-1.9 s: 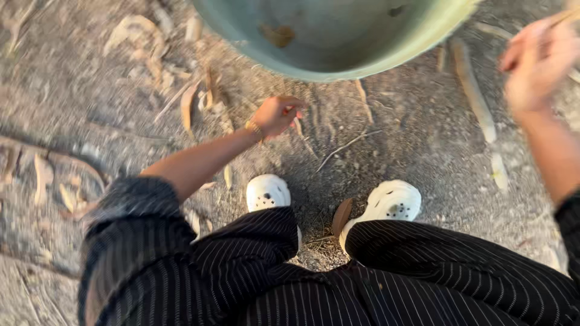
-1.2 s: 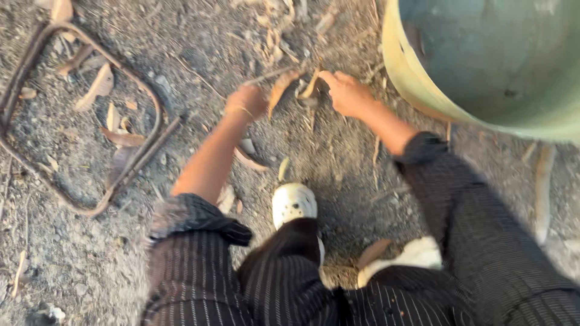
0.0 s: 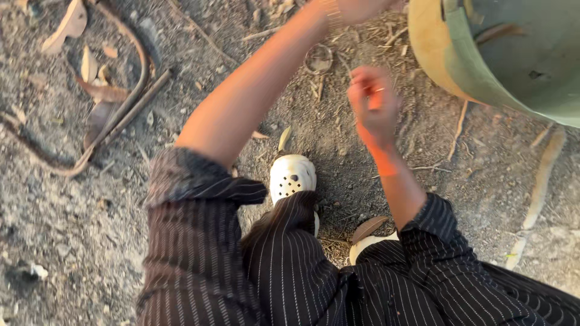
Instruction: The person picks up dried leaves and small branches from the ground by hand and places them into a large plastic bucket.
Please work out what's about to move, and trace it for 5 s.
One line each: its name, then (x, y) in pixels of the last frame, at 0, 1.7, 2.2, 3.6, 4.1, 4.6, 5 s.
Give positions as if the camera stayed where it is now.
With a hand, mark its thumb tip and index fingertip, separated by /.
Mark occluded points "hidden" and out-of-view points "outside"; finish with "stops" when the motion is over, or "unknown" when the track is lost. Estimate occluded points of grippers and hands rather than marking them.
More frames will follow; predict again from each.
large green plastic bucket: (503, 54) hidden (461, 60) outside outside outside outside
right hand: (356, 88)/(359, 80) (401, 191)/(396, 184) (386, 226)/(389, 225) outside outside outside outside

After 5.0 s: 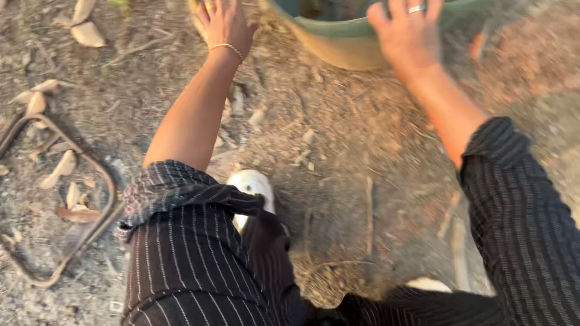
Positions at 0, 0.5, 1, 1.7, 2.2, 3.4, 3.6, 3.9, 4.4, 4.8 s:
large green plastic bucket: (367, 27) outside outside outside outside stops
narrow tan leaf: (211, 32) (211, 32) (224, 20) (230, 29) (228, 17) hidden hidden hidden hidden hidden
small yellow leaf: (203, 7) (203, 7) (203, 7) (203, 7) (203, 7) (203, 7) (203, 7) (203, 7) (203, 10) outside
left hand: (256, 26)/outside (235, 49)/(217, 29) (231, 43)/(229, 36) (237, 56)/(234, 51) (229, 55)/(229, 52) outside outside (198, 25)/(196, 14) (190, 10)/(191, 7) outside
right hand: (392, 30)/(384, 25) outside outside outside (257, 2)/outside outside outside outside outside outside

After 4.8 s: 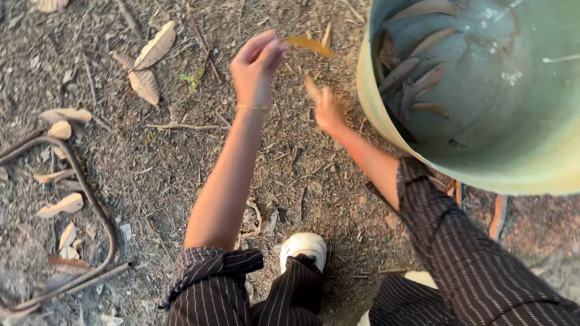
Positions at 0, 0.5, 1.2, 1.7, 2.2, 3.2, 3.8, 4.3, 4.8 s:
large green plastic bucket: (476, 91) (476, 91) (409, 48) (437, 20) (436, 45) outside stops
small tan leaf: (313, 89) (399, 173) hidden hidden hidden hidden hidden hidden hidden
small pale leaf: hidden hidden (539, 287) (540, 281) (531, 37) hidden hidden hidden hidden
pale pointed leaf: hidden hidden hidden hidden hidden (558, 101) outside hidden hidden
left hand: (274, 42)/(274, 33) (370, 65)/(343, 36) (430, 133)/(429, 134) (490, 153)/(500, 152) (479, 120)/(481, 123) (547, 123)/(547, 110) outside outside (567, 101)/outside
right hand: (316, 99)/(319, 97) (393, 198)/(381, 194) (576, 224)/(572, 226) (546, 259)/(550, 252) outside outside outside outside unknown

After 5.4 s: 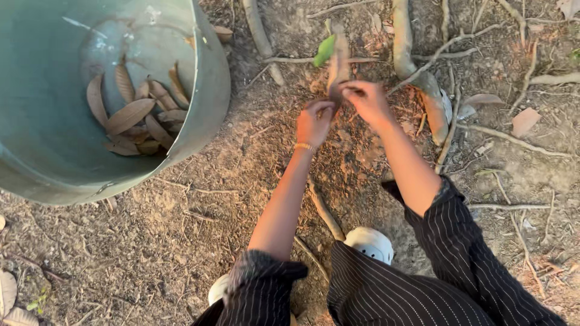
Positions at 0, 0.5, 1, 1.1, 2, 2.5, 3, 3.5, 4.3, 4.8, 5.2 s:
large green plastic bucket: (109, 98) (109, 98) (109, 98) (109, 98) (109, 98) (109, 98) (161, 90) (112, 94) outside stops
long brown leaf: (339, 63) (237, 65) (159, 87) (159, 87) hidden hidden hidden hidden hidden hidden hidden
pinkish leaf fragment: (526, 121) (526, 121) (526, 121) (526, 121) (537, 116) (406, 40) (143, 91) hidden hidden hidden hidden
curved grey-brown leaf: (482, 100) (482, 100) (482, 100) (482, 100) (490, 95) (368, 25) hidden hidden hidden hidden hidden
large brown leaf with stem: hidden hidden hidden hidden hidden hidden hidden hidden hidden outside (105, 18)
left hand: (331, 111)/(333, 103) (257, 107)/(244, 76) (323, 97)/(327, 89) (361, 100)/(368, 94) (467, 121)/(473, 98) (344, 97)/(352, 39) (169, 177)/(154, 154) outside (143, 121)/(145, 108) (62, 195)/(52, 195) outside
right hand: (345, 94)/(342, 89) (331, 103)/(322, 94) (371, 117)/(364, 110) (394, 119)/(387, 114) (507, 140)/(517, 128) (397, 101)/(404, 73) (194, 84)/(204, 55) (93, 53)/(100, 55) (199, 34)/(184, 19) outside (23, 195)/(10, 203)

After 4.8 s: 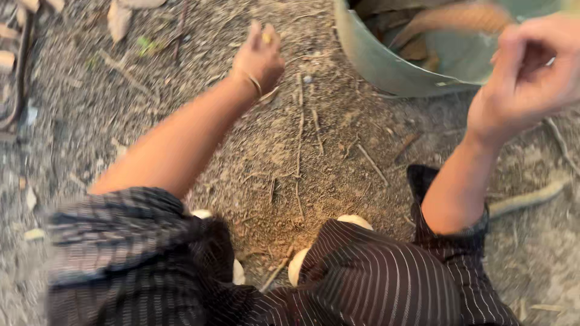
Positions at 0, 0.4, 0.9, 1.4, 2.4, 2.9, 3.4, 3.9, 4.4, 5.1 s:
large green plastic bucket: (444, 45) (444, 45) (444, 45) (444, 45) outside outside outside outside stops
large brown leaf with stem: (453, 20) outside outside outside outside hidden hidden hidden hidden hidden
long pale beige leaf: (143, 3) (143, 3) (143, 3) (143, 3) (143, 3) (143, 3) (143, 3) (143, 3) outside outside
broad ribbed tan leaf: (118, 21) (118, 21) (118, 21) (118, 21) (118, 21) (118, 21) (118, 21) (120, 19) (122, 17) outside
left hand: (273, 71)/(271, 59) (175, 25)/(176, 20) (192, 54)/(195, 51) (225, 9)/outside outside outside outside outside (127, 25)/(114, 34) outside
right hand: (500, 36)/(505, 35) (277, 62)/(267, 52) (277, 90)/(271, 86) outside outside outside outside outside (180, 3)/(192, 5) outside

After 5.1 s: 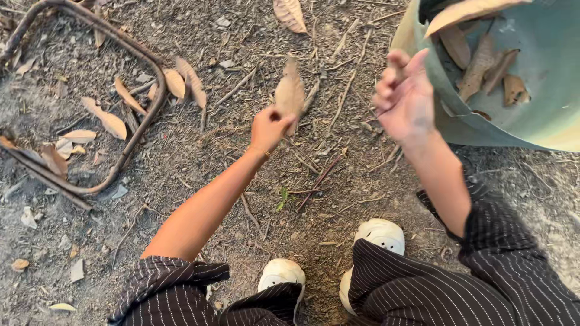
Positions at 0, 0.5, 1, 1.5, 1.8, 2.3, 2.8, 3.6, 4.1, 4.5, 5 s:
broad ribbed tan leaf: (290, 93) (493, 42) (498, 48) hidden hidden hidden hidden hidden hidden hidden hidden
small oval orange-tan leaf: (174, 83) (174, 83) (174, 83) (174, 83) (178, 81) (170, 88) (138, 64) outside hidden hidden hidden
narrow grey-brown leaf: (191, 81) (191, 81) (191, 81) (191, 81) (198, 83) (197, 82) (210, 93) (471, 24) hidden hidden hidden
slender orange-brown leaf: hidden hidden hidden hidden hidden hidden (187, 98) (187, 98) (187, 98) (187, 102) (164, 88)
long jagged tan leaf: (105, 119) (105, 119) (105, 119) (105, 119) (105, 119) (105, 119) (105, 119) (105, 119) (105, 119) (97, 107) (100, 109)
left hand: (292, 119)/(284, 120) (448, 33)/(428, 19) unknown
right hand: (424, 56)/(396, 62) (384, 97)/(372, 107) (309, 54)/(302, 64) (208, 77)/(206, 68) (201, 83)/(204, 77) (201, 79)/(204, 70) (203, 71)/(209, 66) (476, 56)/(458, 47) (235, 69)/(237, 68) (202, 97)/(192, 91) (182, 81)/(178, 82)

